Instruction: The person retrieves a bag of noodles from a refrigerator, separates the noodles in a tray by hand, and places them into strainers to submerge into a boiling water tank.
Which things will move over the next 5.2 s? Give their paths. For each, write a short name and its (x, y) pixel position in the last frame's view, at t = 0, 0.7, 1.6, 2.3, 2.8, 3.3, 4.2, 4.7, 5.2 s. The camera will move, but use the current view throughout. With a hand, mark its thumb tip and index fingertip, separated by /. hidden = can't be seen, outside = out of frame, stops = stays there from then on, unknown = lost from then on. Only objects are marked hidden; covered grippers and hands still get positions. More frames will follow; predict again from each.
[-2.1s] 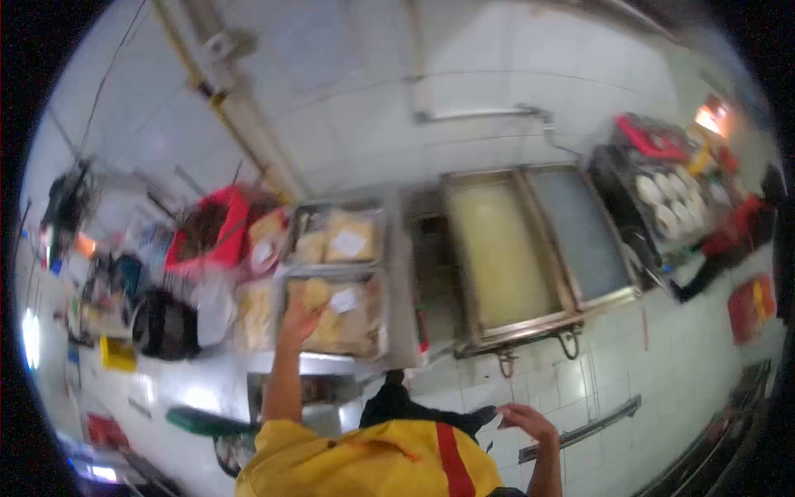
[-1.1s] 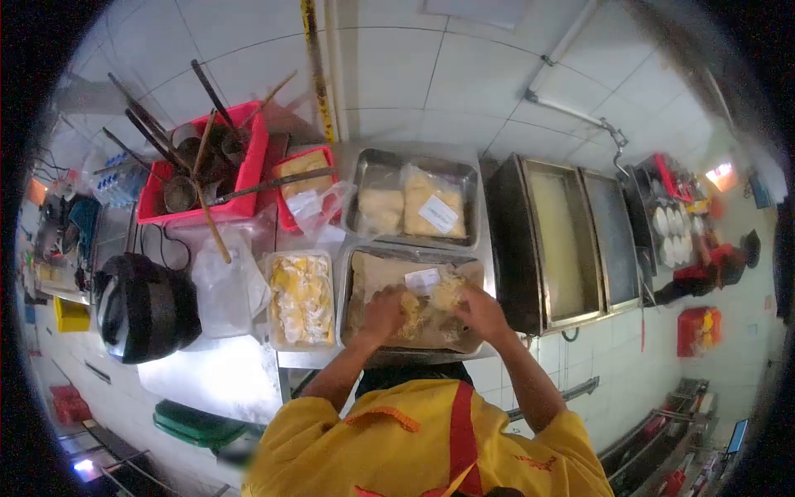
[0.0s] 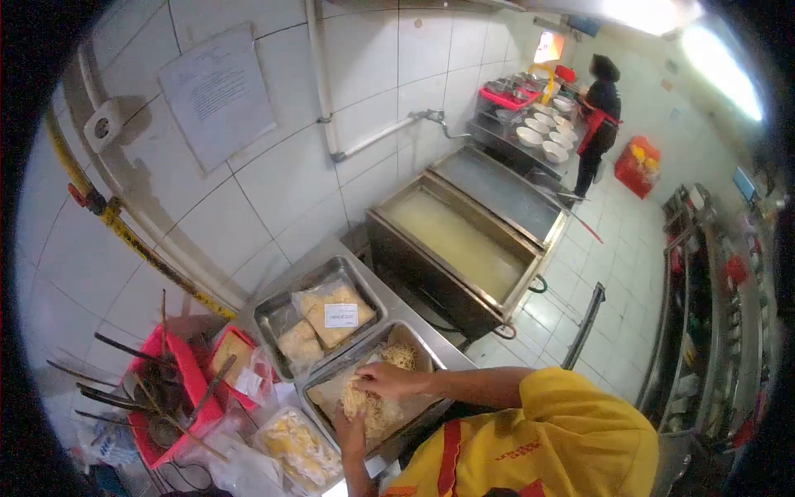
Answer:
bunch of yellow noodles: (360, 405) (373, 412) (368, 409) (370, 413) (373, 419) (380, 402) (373, 402) (359, 411) (357, 414)
left hand: (355, 408)/(346, 401) (347, 409)/(356, 406) (347, 411)/(361, 408) (334, 413)/(346, 405) (334, 406)/(347, 397) (403, 413)/(373, 387) (409, 416)/(363, 388) (397, 418)/(358, 395) (384, 415)/(363, 398)
right hand: (356, 385)/(360, 378) (364, 398)/(375, 389) (375, 416)/(364, 400) (369, 366)/(356, 392) (375, 393)/(379, 393) (504, 365)/(506, 365) (502, 324)/(499, 327) (528, 361)/(527, 359) (454, 146)/(455, 130)

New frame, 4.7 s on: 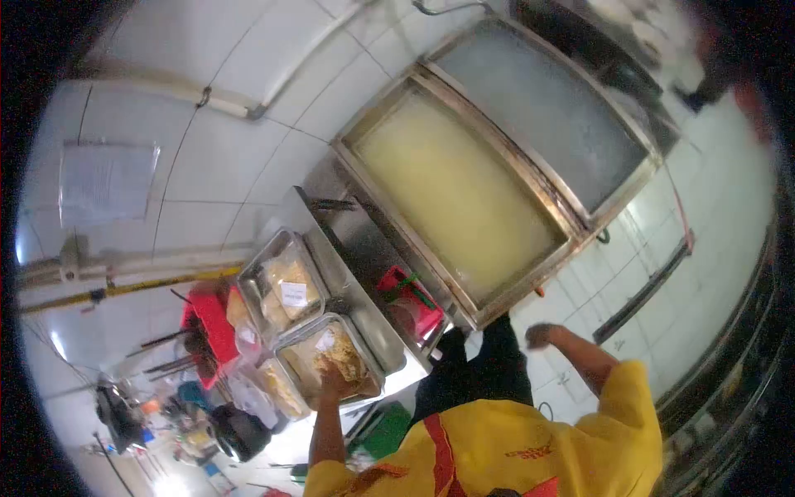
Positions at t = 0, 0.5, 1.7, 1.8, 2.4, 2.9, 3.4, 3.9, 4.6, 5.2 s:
bunch of yellow noodles: (328, 365) (331, 362) (322, 364) (321, 364) (321, 365) (321, 365) (325, 364) (324, 367) (307, 393) (292, 419)
metal swivel faucet: (435, 10) (427, 8) (398, 19) (413, 33) (410, 34) (411, 34) (406, 24) stops
left hand: (357, 379)/(324, 355) (352, 370)/(333, 354) (354, 383)/(319, 354) (354, 382)/(318, 354) (357, 383)/(315, 355) (356, 381)/(316, 355) (356, 380)/(319, 355) (359, 380)/(319, 355) (305, 387)/(300, 377) (297, 403)/(298, 389)
right hand: (531, 349)/(536, 342) (429, 34)/(430, 5) (362, 45)/(380, 43) (386, 36)/(371, 19) (373, 13)/outside (372, 16)/outside (337, 39)/(342, 19) (402, 363)/(393, 338) (312, 405)/(304, 389) (282, 431)/(289, 422)

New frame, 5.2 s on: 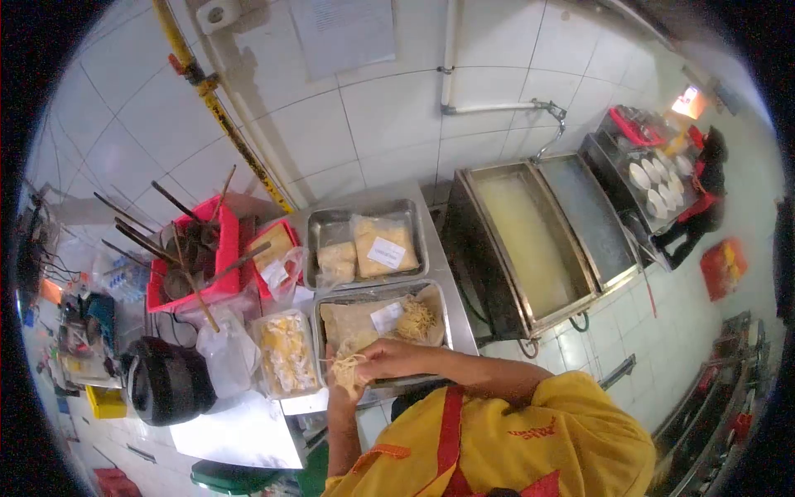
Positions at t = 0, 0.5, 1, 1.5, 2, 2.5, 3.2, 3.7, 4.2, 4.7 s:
bunch of yellow noodles: (348, 372) (360, 364) (360, 372) (363, 352) (355, 339) (341, 343) (346, 349) (335, 349) (345, 352) (354, 352)
left hand: (350, 359)/(350, 345) (324, 354)/(351, 339) (336, 363)/(353, 348) (339, 355)/(358, 344) (355, 354)/(351, 364) (372, 354)/(354, 338) (337, 356)/(340, 354) (361, 359)/(347, 342) (344, 364)/(347, 350) (374, 368)/(359, 342)
right hand: (361, 372)/(361, 367) (383, 334)/(373, 340) (390, 323)/(376, 344) (378, 344)/(372, 345) (372, 357)/(370, 342) (333, 354)/(336, 340) (356, 353)/(350, 335) (320, 359)/(319, 351) (362, 355)/(348, 337) (331, 355)/(334, 348)

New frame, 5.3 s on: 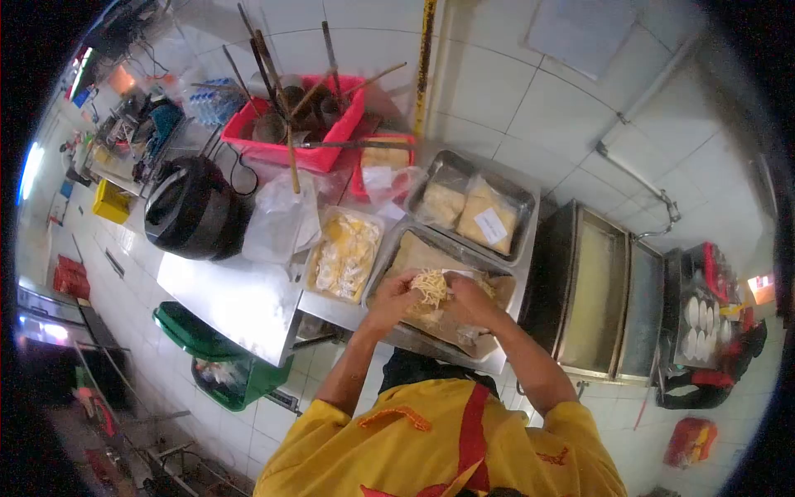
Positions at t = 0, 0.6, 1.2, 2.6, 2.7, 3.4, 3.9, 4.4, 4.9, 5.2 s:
bunch of yellow noodles: (430, 287) (447, 286) (451, 261) (408, 273) (409, 269) (451, 299) (446, 302) (419, 285) (431, 277) (444, 258)
left hand: (421, 290)/(427, 274) (436, 307)/(427, 275) (429, 289)/(426, 272) (397, 254)/(409, 256) (404, 252)/(415, 253) (447, 309)/(434, 288) (419, 314)/(422, 294) (325, 412)/(356, 425) (380, 260)/(401, 249) (419, 291)/(419, 261)
right hand: (438, 300)/(440, 282) (451, 268)/(452, 263) (456, 221)/(455, 215) (449, 274)/(449, 264) (447, 284)/(448, 267) (459, 292)/(456, 273) (457, 288)/(455, 268) (430, 294)/(436, 268) (437, 270)/(450, 248) (441, 243)/(453, 215)

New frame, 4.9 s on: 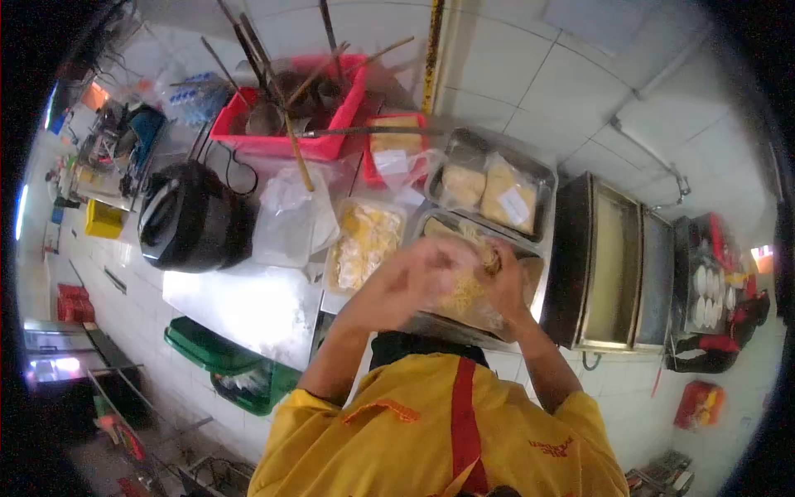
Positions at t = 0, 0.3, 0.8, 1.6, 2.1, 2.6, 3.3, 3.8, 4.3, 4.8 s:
bunch of yellow noodles: (472, 273) (493, 256) (497, 266) (494, 254) (441, 273) (444, 275) (477, 244) (489, 222) (376, 268) (289, 304)
long-handled noodle strainer: hidden hidden hidden hidden hidden (273, 88) (209, 97) (379, 286) (418, 293) (279, 307)
left hand: (455, 286)/(468, 265) (460, 288)/(455, 255) (465, 264)/(462, 252) (494, 252)/(494, 225) (308, 131)/(306, 119) (286, 108)/(279, 78) (141, 81)/(142, 82) (309, 175)/(322, 157) (423, 218)/(431, 196) (182, 306)/(174, 287)
right hand: (479, 266)/(489, 241) (506, 253)/(517, 222) (544, 263)/(546, 238) (540, 240)/(541, 223) (433, 285)/(435, 256) (433, 284)/(436, 257) (478, 235)/(487, 228) (551, 204)/(520, 183) (416, 302)/(420, 288) (503, 288)/(508, 272)

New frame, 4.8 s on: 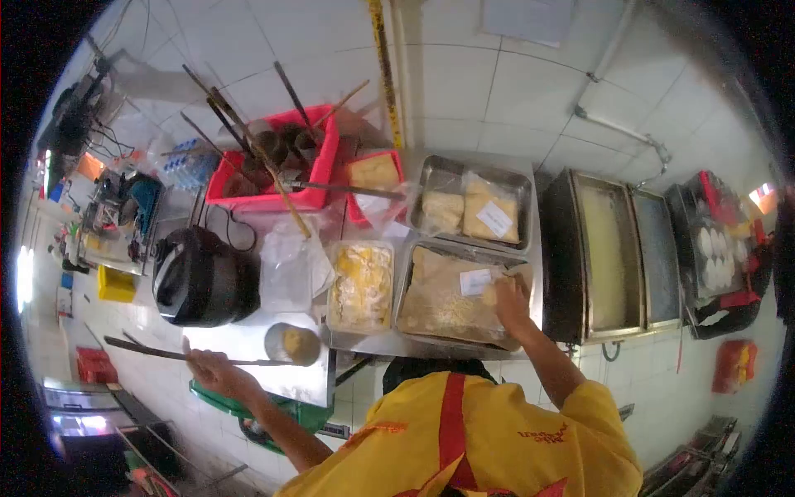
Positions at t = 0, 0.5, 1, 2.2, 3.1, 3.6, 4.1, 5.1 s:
bunch of yellow noodles: (294, 343) (248, 338) stops
bunch of yellow noodles: (496, 293) (479, 288) (456, 298) (456, 299) (455, 286) (484, 303) (482, 301) (482, 296)
long-handled noodle strainer: (286, 347) (255, 338) stops
left hand: (200, 352)/(192, 337) (200, 363)/(191, 361) (456, 299)/(446, 272) (441, 272)/(460, 284) (445, 268)/(453, 265) (450, 284)/(460, 286) (431, 281)/(440, 282) (415, 275)/(432, 284)
right hand: (497, 299)/(500, 283) (473, 294)/(476, 280) (463, 283)/(458, 280) (472, 291)/(477, 278) (468, 301)/(469, 295) (494, 288)/(486, 280) (511, 283)/(479, 279) (510, 295)/(495, 282)

